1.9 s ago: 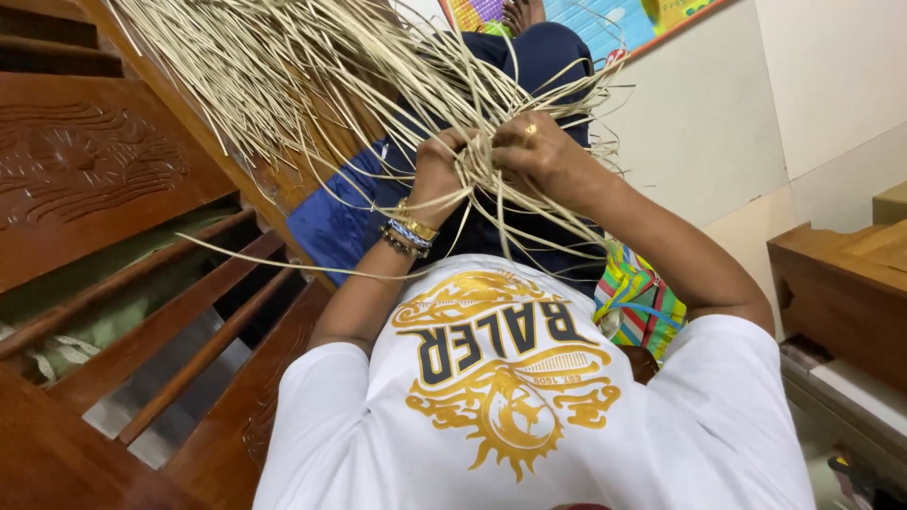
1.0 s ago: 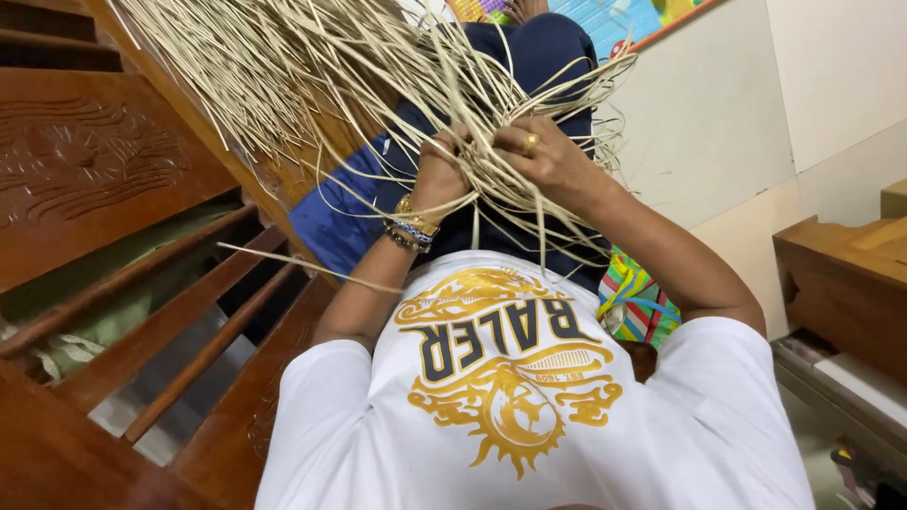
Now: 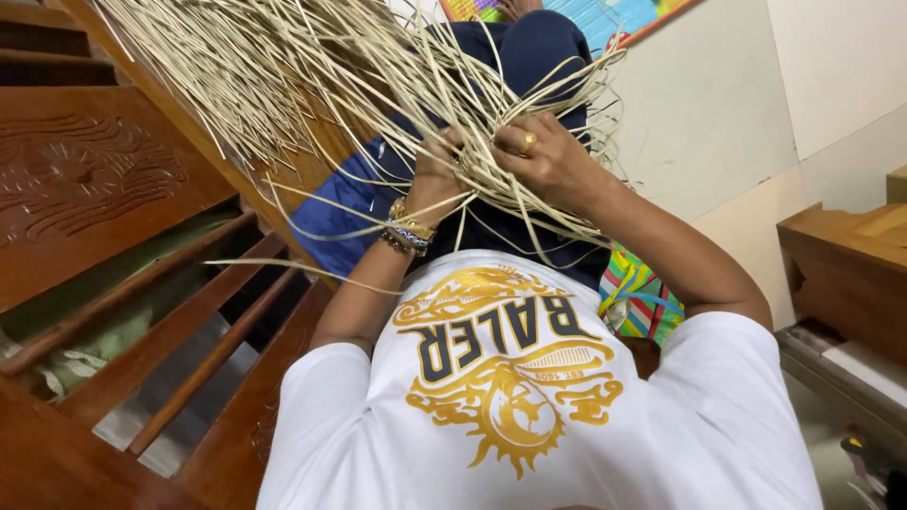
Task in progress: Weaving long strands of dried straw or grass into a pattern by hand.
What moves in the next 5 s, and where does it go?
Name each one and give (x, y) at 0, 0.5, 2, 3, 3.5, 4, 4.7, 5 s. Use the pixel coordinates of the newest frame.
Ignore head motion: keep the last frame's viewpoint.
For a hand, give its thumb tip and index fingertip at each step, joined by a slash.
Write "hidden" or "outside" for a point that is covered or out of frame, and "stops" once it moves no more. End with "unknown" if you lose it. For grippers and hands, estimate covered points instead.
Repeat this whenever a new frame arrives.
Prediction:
partly woven straw piece: (479, 150) (478, 149) (486, 148) (493, 148) (479, 131) (478, 124) (492, 104) (485, 103)
left hand: (493, 163)/(486, 151) (486, 155)/(483, 146) (498, 159)/(498, 131) (487, 139)/(490, 136) (475, 120)/(472, 126) (475, 128)/(474, 119) (447, 109)/(479, 89) (480, 105)/(474, 92)
right hand: (494, 161)/(493, 157) (490, 150)/(494, 147) (512, 160)/(497, 149) (491, 239)/(506, 220) (436, 172)/(463, 125) (459, 190)/(469, 145) (697, 265)/(667, 250) (815, 210)/(778, 214)

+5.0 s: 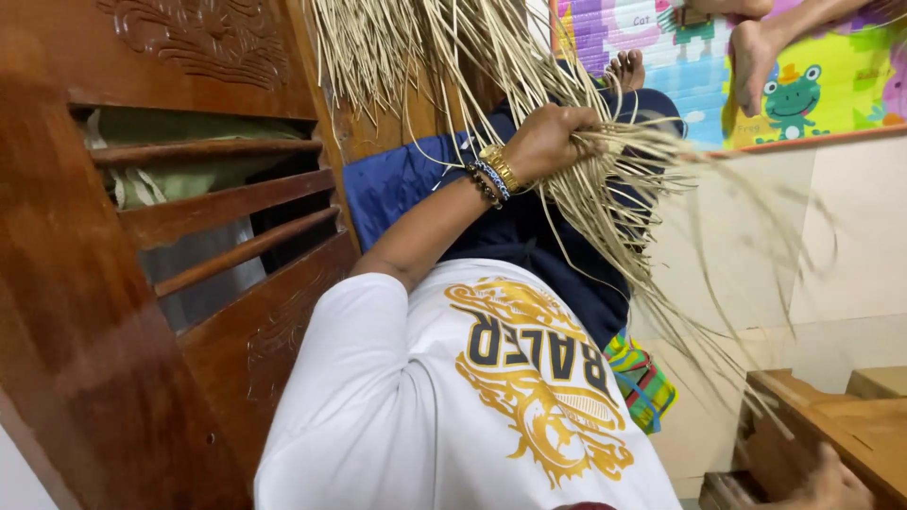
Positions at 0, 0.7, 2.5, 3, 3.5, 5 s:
partly woven straw piece: (598, 147) (593, 166) (589, 184) (597, 179) stops
left hand: (597, 147)/(598, 134) (607, 159)/(600, 152) unknown
right hand: (809, 369)/(774, 360) (557, 207)/(585, 231) (558, 233)/(590, 216) (620, 218)/(620, 224) (611, 218)/(613, 224) (609, 214)/(610, 223)

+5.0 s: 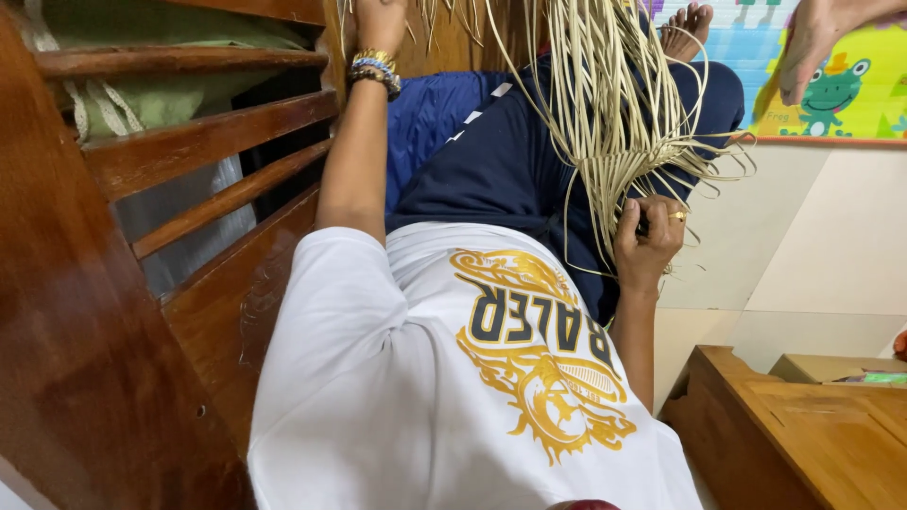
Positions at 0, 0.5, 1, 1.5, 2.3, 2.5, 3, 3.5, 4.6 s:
single long straw strand: hidden hidden hidden hidden hidden hidden (398, 15) (404, 26) (637, 246)
left hand: outside outside (408, 4)/(398, 18) (403, 2)/(407, 7) (396, 5)/(399, 3) (402, 8)/(400, 12) (399, 1)/(407, 7) (409, 25)/(418, 27) (631, 240)/(624, 245)
right hand: (635, 198)/(634, 208) (636, 196)/(635, 206) (637, 196)/(637, 206) (640, 200)/(639, 207) (639, 200)/(639, 207) (639, 198)/(639, 207) (640, 199)/(640, 207) (665, 207)/(661, 210) (648, 252)/(661, 244)

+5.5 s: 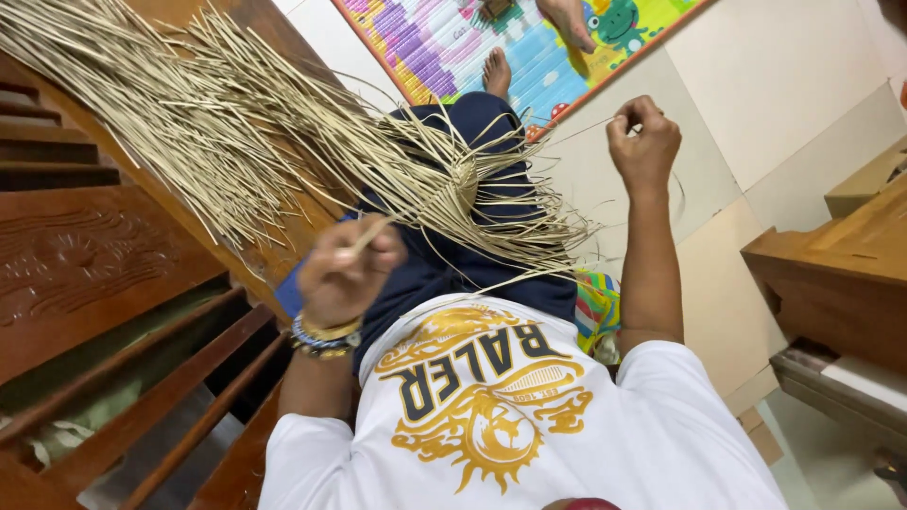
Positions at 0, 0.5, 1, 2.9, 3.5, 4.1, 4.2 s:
single long straw strand: (496, 163) (371, 135) (319, 159) (493, 230) (424, 197) (422, 187) (421, 187)
right hand: (620, 121)/(621, 122) (676, 149)/(674, 152) (695, 161)/(691, 161) (641, 177)/(633, 173) (436, 183)/(443, 177) (436, 184)/(444, 174) (443, 188)/(442, 173)

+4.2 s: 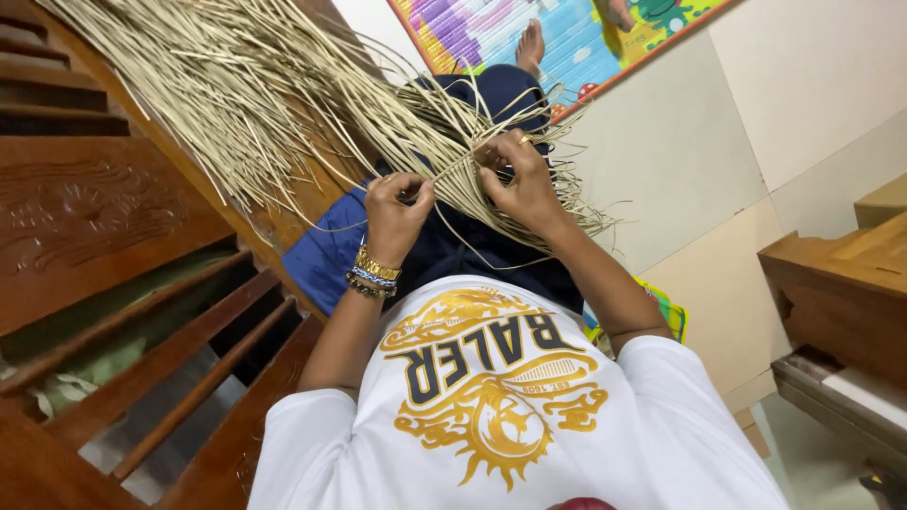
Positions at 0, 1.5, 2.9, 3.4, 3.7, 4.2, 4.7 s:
single long straw strand: (453, 166) (432, 185) (452, 179) hidden hidden hidden hidden
left hand: (429, 185)/(428, 189) (438, 190)/(438, 189) (455, 188)/(452, 182) (461, 186)/(467, 177) (458, 185)/(464, 185) (474, 190)/(469, 176) (472, 186)/(472, 180)
right hand: (476, 168)/(477, 152) (443, 192)/(441, 183) (454, 179)/(463, 175) (458, 187)/(466, 177) (471, 184)/(471, 185) (466, 174)/(461, 154) (470, 177)/(475, 173)

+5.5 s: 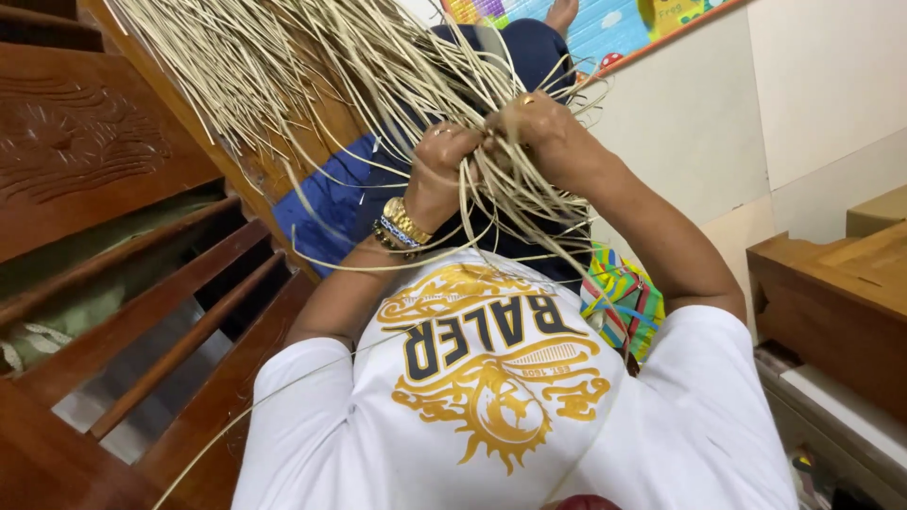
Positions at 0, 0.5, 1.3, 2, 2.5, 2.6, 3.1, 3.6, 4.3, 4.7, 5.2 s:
partly woven straw piece: (489, 139) (487, 146) (487, 150) (491, 151) (500, 154) (500, 154) (485, 135) (491, 122) (486, 118) (505, 110) (499, 125)
left hand: (497, 157)/(489, 145) (494, 145)/(491, 146) (495, 156)/(491, 149) (497, 162)/(493, 153) (504, 163)/(490, 156) (505, 161)/(488, 162) (466, 123)/(473, 127) (476, 126)/(488, 87) (480, 105)/(482, 100) (471, 112)/(491, 100) (490, 118)/(492, 107)
right hand: (495, 137)/(484, 130) (489, 133)/(492, 132) (500, 161)/(499, 156) (511, 171)/(505, 168) (509, 149)/(505, 146) (505, 153)/(513, 146) (468, 232)/(478, 125) (461, 137)/(469, 112) (497, 217)/(494, 160) (621, 285)/(583, 250) (669, 261)/(691, 253)

